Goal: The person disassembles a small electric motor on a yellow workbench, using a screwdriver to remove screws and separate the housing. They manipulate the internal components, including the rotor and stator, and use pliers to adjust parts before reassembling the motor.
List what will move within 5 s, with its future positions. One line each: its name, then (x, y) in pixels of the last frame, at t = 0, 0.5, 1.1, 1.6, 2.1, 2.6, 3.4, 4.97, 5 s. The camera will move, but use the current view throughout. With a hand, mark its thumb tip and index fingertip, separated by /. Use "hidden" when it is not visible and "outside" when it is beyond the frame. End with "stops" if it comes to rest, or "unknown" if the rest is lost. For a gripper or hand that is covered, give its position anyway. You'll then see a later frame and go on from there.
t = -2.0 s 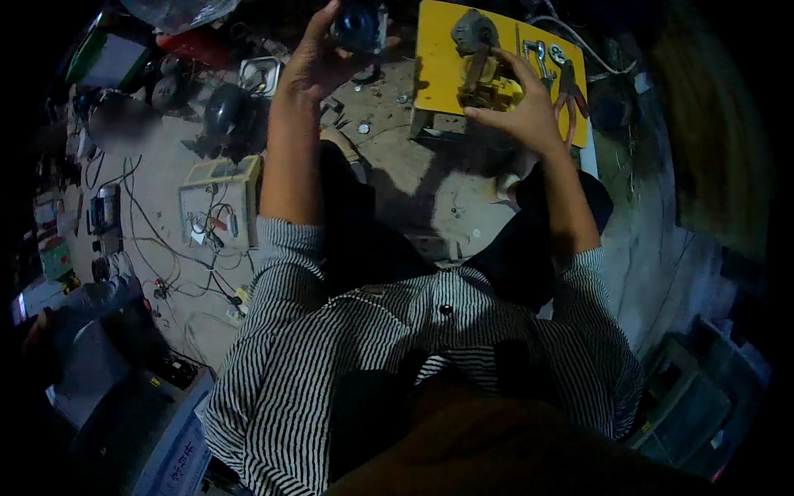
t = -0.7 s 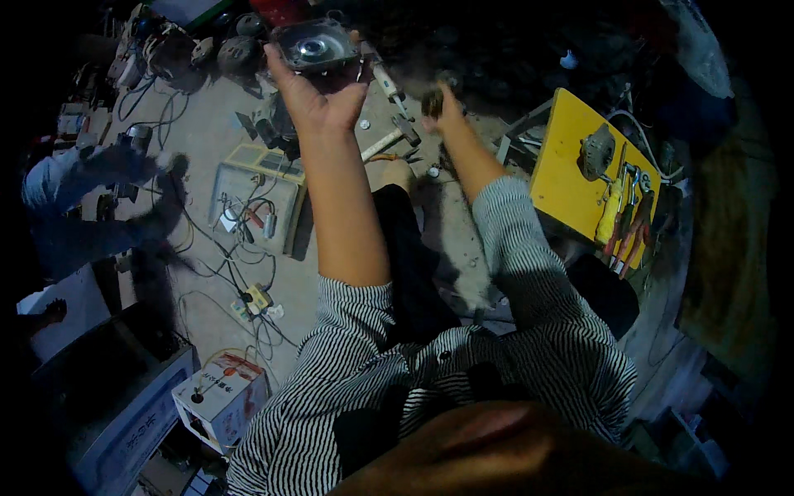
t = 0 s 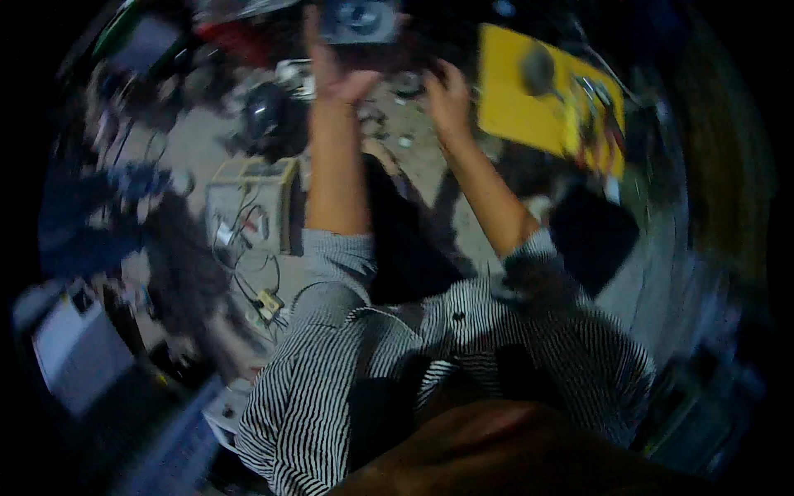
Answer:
square metal motor end cover: (360, 19) (416, 18) (428, 23) (470, 72) (478, 79) (479, 82) (481, 89) (471, 79) (470, 79)
yellow-handled screwdriver: (571, 122) (555, 105) (596, 97) (558, 166) (537, 160) (544, 161) (525, 168) (526, 159) (526, 159)
left hand: (313, 7)/outside (372, 1)/(424, 7) (387, 1)/(438, 9) (430, 33)/(492, 52) (455, 36)/(506, 57) (449, 30)/(505, 57) (482, 47)/(508, 53) (451, 32)/(498, 48) (451, 32)/(498, 48)
right hand: (422, 70)/(430, 58) (538, 115)/(557, 106) (580, 104)/(595, 103) (547, 188)/(566, 160) (538, 182)/(548, 155) (546, 184)/(554, 153) (540, 180)/(525, 151) (536, 170)/(529, 144) (537, 170)/(529, 143)

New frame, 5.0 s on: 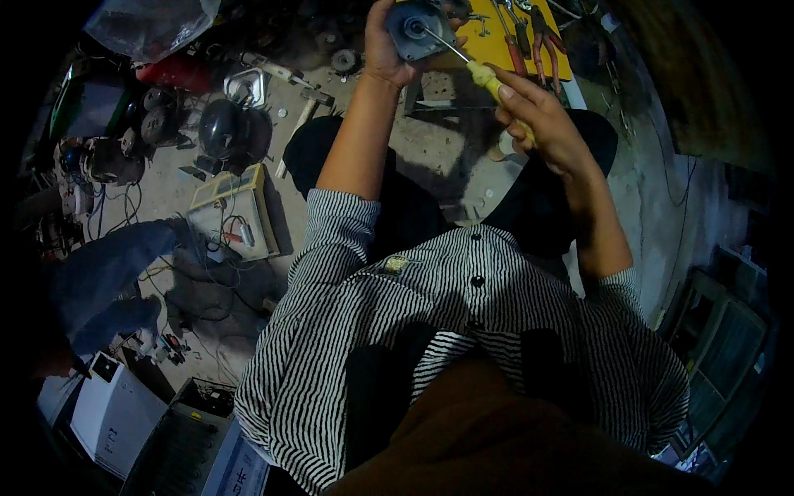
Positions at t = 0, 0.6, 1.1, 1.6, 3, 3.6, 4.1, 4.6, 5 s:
yellow-handled screwdriver: (486, 81) (480, 86) (471, 90) (459, 87) (465, 80) (485, 75) (483, 75) (478, 78) (466, 78)
left hand: outside (404, 3)/(440, 8) (401, 4)/(430, 12) (390, 6)/(424, 15) outside outside outside outside/(443, 3) (384, 1)/outside
right hand: (501, 89)/(490, 72) (488, 97)/(476, 84) (478, 96)/(471, 115) (454, 100)/(461, 103) (458, 92)/(458, 99) (484, 86)/(478, 93) (488, 87)/(480, 99) (482, 88)/(479, 106) (461, 91)/(469, 84)

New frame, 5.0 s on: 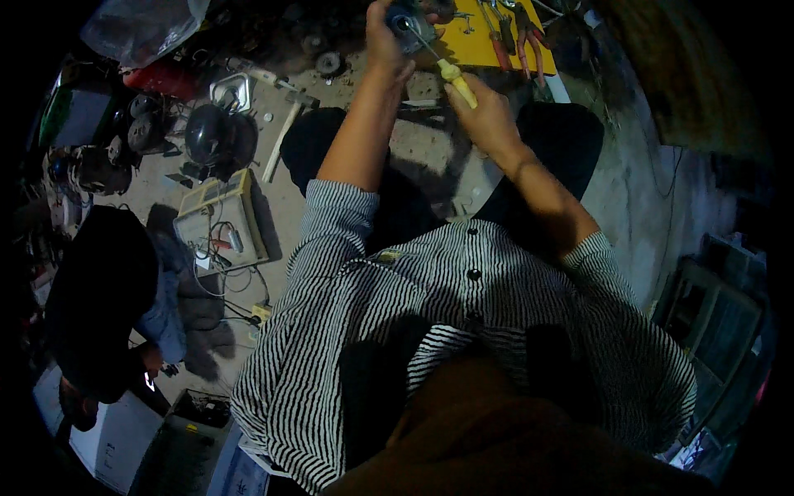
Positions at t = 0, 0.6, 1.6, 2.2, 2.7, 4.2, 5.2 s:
square metal motor end cover: (408, 25) (405, 24) (412, 26) (404, 28) (415, 22) (433, 34) (425, 34)
yellow-handled screwdriver: (453, 76) (461, 71) (465, 57) (517, 22) (521, 21) (502, 73) (517, 57)
left hand: (371, 2)/outside (372, 0)/outside (373, 7)/(401, 5) (365, 4)/(398, 0) outside outside/(448, 9) outside/(429, 6)
right hand: (448, 88)/(456, 83) (464, 75)/(448, 89) (459, 69)/(470, 62) (525, 31)/(532, 25) (517, 28)/(531, 17) (519, 70)/(506, 81) (518, 62)/(519, 65)

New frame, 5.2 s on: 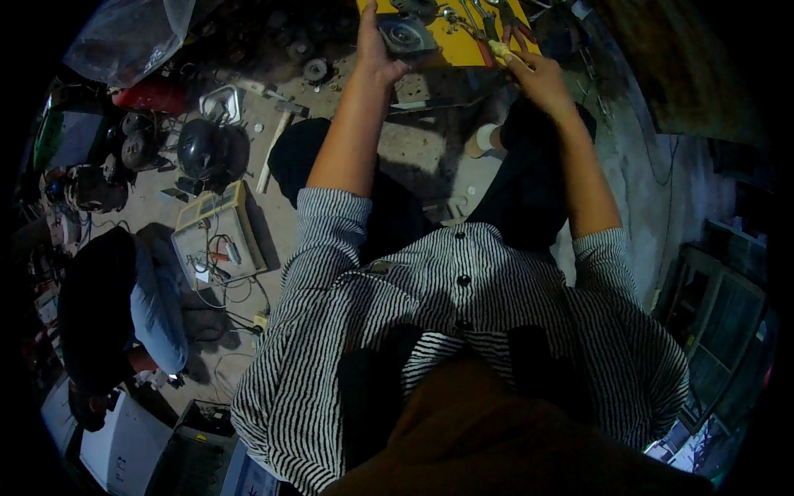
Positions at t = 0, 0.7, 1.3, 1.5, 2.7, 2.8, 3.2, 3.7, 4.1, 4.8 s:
yellow-handled screwdriver: (502, 52) (519, 42) (492, 62) (486, 63) (478, 55) (480, 62) (490, 54) (477, 56) (469, 62) (482, 60)
left hand: (366, 3)/(408, 6) (369, 1)/(415, 2) (371, 2)/(419, 5) outside/(425, 3) (383, 0)/(420, 13) outside/(419, 13) outside/(426, 11) outside stops
right hand: (504, 58)/(505, 60) (519, 50)/(525, 38) (499, 78)/(503, 58) (496, 79)/(500, 61) (496, 75)/(491, 47) (498, 82)/(492, 55) (502, 71)/(501, 44) (489, 74)/(492, 51) (481, 79)/(485, 56) (494, 79)/(496, 55)

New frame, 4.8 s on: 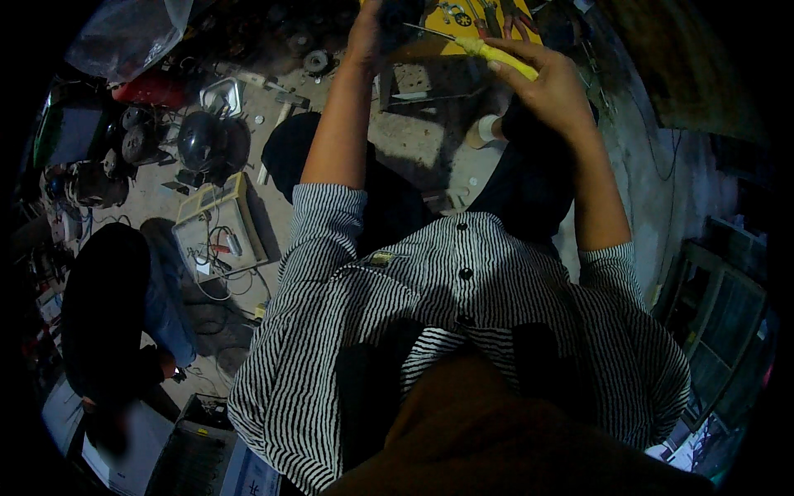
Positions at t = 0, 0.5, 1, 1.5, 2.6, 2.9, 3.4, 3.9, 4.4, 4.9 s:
square metal motor end cover: (398, 21) (393, 20) (397, 19) (390, 19) (410, 17) (387, 14) (394, 26) (412, 63) (409, 53) hidden
yellow-handled screwdriver: (480, 48) (481, 48) (467, 49) (479, 48) (498, 64) (495, 58) (508, 57) (526, 62) (464, 53) (615, 131)
left hand: outside outside outside outside outside outside outside (426, 53)/(415, 36) (376, 12)/(411, 20) (361, 11)/(388, 19)
right hand: (492, 67)/(494, 43) (495, 68)/(497, 43) (480, 68)/(479, 39) (493, 66)/(495, 42) (512, 83)/(509, 57) (507, 75)/(504, 51) (513, 72)/(517, 56) (525, 76)/(531, 62) (435, 60)/(441, 54) (616, 125)/(613, 134)

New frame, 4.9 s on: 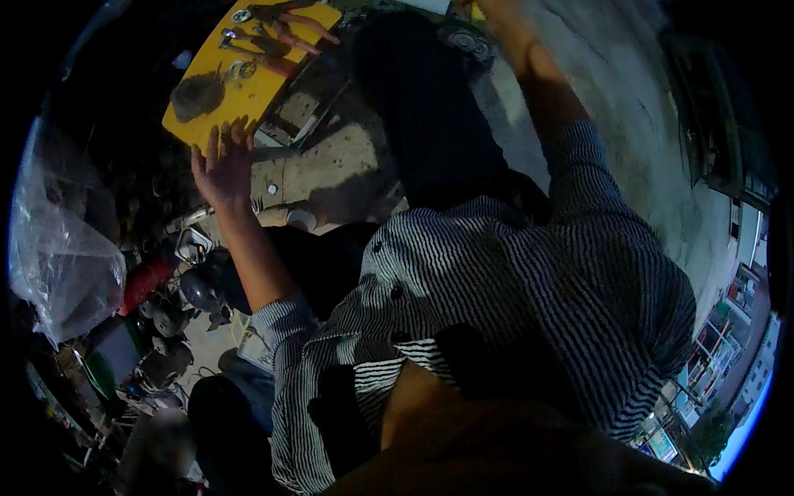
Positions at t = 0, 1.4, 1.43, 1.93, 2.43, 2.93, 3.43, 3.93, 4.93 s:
yellow-handled screwdriver: (475, 10) outside outside (246, 19) (223, 85) (221, 112) hidden hidden (235, 124)
gray domed motor housing: (197, 95) (197, 95) (197, 95) (207, 91) (178, 145) (180, 150) (200, 142) (215, 144) (188, 181)
cylindrical metal rotor: hidden hidden hidden hidden (177, 132) (177, 137) (205, 120) (234, 120) (238, 82)
left hand: (191, 148)/(215, 125) (215, 103)/(168, 85) (218, 103)/(173, 78) (225, 92)/(195, 81) (145, 167)/(175, 124) (144, 177)/(175, 129) (215, 140)/(183, 120) (241, 145)/(198, 115) (199, 179)/(169, 151)
right hand: (471, 4)/(477, 14) outside outside (237, 35)/outside (238, 92)/(225, 72) (244, 132)/(229, 114) (211, 143)/(212, 123) (231, 145)/(223, 122) (236, 115)/(224, 84)

